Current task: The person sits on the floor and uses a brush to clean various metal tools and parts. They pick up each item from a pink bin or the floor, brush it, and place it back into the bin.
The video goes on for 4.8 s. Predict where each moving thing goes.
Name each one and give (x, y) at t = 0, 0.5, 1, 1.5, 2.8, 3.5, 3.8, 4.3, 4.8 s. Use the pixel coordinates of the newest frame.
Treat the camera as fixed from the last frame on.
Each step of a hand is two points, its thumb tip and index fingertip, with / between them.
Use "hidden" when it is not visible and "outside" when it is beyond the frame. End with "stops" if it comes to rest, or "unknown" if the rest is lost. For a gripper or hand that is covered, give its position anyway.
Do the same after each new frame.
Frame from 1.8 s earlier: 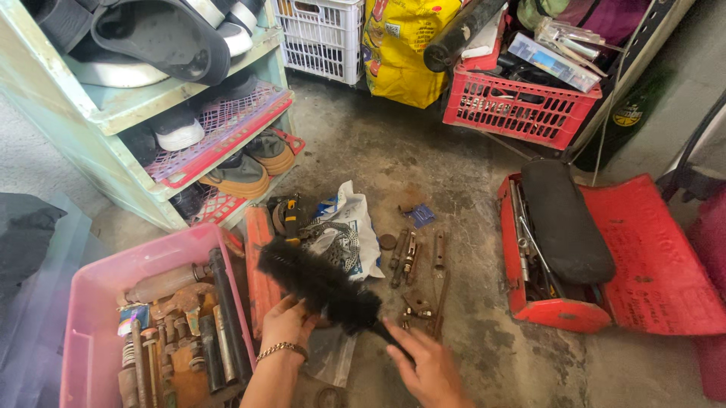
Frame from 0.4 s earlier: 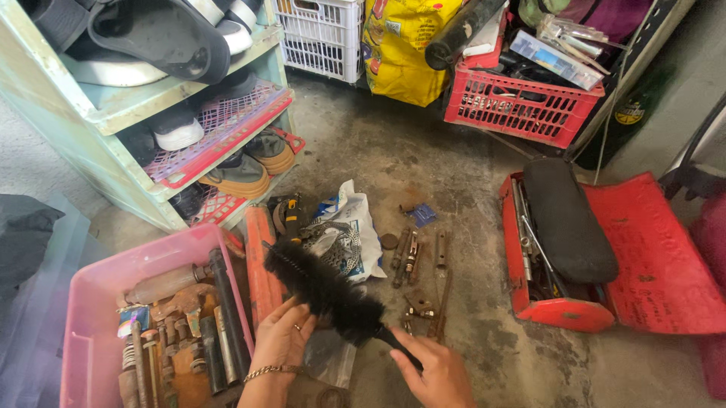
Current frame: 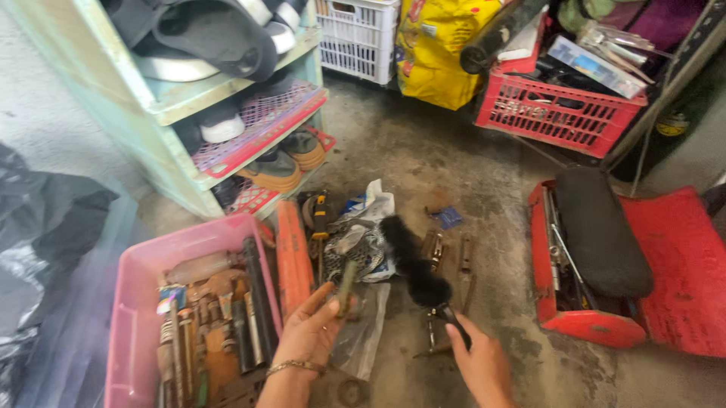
black bristle brush: (421, 275) (422, 287) (415, 285) (411, 285) (411, 286) (419, 272) (497, 257) (526, 255) (524, 256)
greenish metal tool: (347, 286) (204, 383) (217, 352) (218, 348) (225, 357) (219, 339) hidden hidden hidden
left hand: (333, 305)/(331, 288) (187, 356)/(183, 348) (217, 366)/(204, 352) (228, 368)/(213, 357) (213, 359)/(211, 355) (237, 377)/(231, 366) (239, 349)/(219, 314) (394, 295)/(387, 261) (477, 261)/(461, 253)
right hand: (449, 328)/(456, 317) (450, 334)/(458, 323) (446, 332)/(455, 325) (442, 333)/(450, 323) (442, 331)/(448, 328) (449, 321)/(458, 315) (493, 311)/(494, 313) (516, 310)/(515, 305) (514, 313)/(512, 309)

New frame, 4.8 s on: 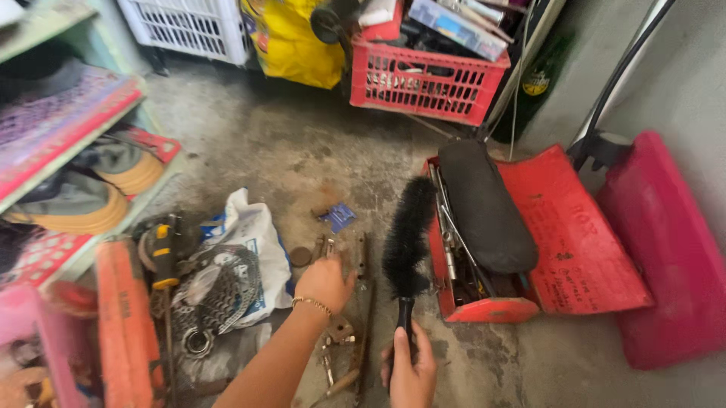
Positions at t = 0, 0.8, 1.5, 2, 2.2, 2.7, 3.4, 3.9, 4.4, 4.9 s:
black bristle brush: (406, 258) (372, 257) (221, 383) (221, 371) (229, 370) (212, 395) (200, 403) outside (205, 359) (198, 377)
rusty tubular socket wrench: (363, 256) (290, 260) (156, 363) (136, 373) (129, 374) (127, 391) (123, 388) (120, 394) (114, 351) (124, 395)
left hand: (354, 275)/(336, 268) (280, 270)/(286, 285) (151, 373)/(165, 364) (122, 391)/(146, 374) (118, 393)/(142, 374) (126, 390)/(145, 376) (120, 387)/(144, 383) (117, 390)/(141, 378) (115, 400)/(123, 381) (130, 407)/(142, 373)
right hand: (399, 332)/(400, 323) (374, 335)/(376, 321) outside/(305, 406) outside/(307, 401) outside/(314, 392) outside/(299, 405) outside outside outside outside

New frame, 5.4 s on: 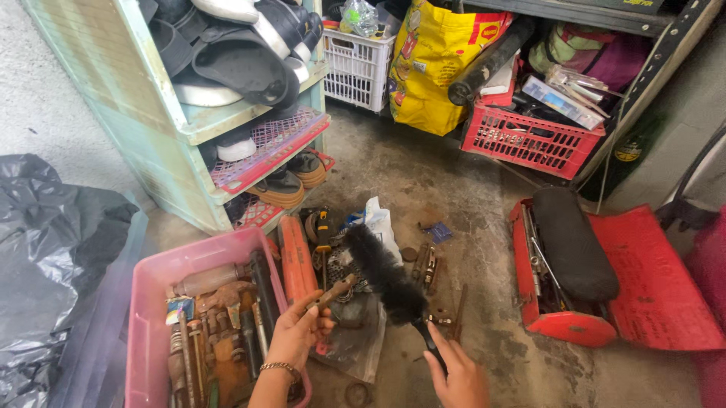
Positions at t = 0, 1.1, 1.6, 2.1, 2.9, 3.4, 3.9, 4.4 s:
black bristle brush: (392, 288) (362, 308) (360, 319) (388, 295) (370, 299) (406, 284) (422, 286) (411, 293)
rusty tubular socket wrench: (334, 292) (324, 306) (312, 311) (330, 297) (322, 299) (337, 295) (211, 305) (202, 332)
left hand: (315, 308)/(321, 294) (323, 307)/(326, 304) (327, 311)/(326, 307) (326, 312)/(324, 296) (321, 309)/(320, 292) (323, 308)/(321, 294) (185, 301)/(194, 298) (209, 335)/(191, 333)
right hand: (428, 355)/(433, 323) (410, 372)/(405, 336) (416, 370)/(411, 336) (433, 355)/(434, 324) (416, 361)/(415, 328) (432, 351)/(437, 321) (450, 346)/(456, 318) (440, 348)/(445, 322)

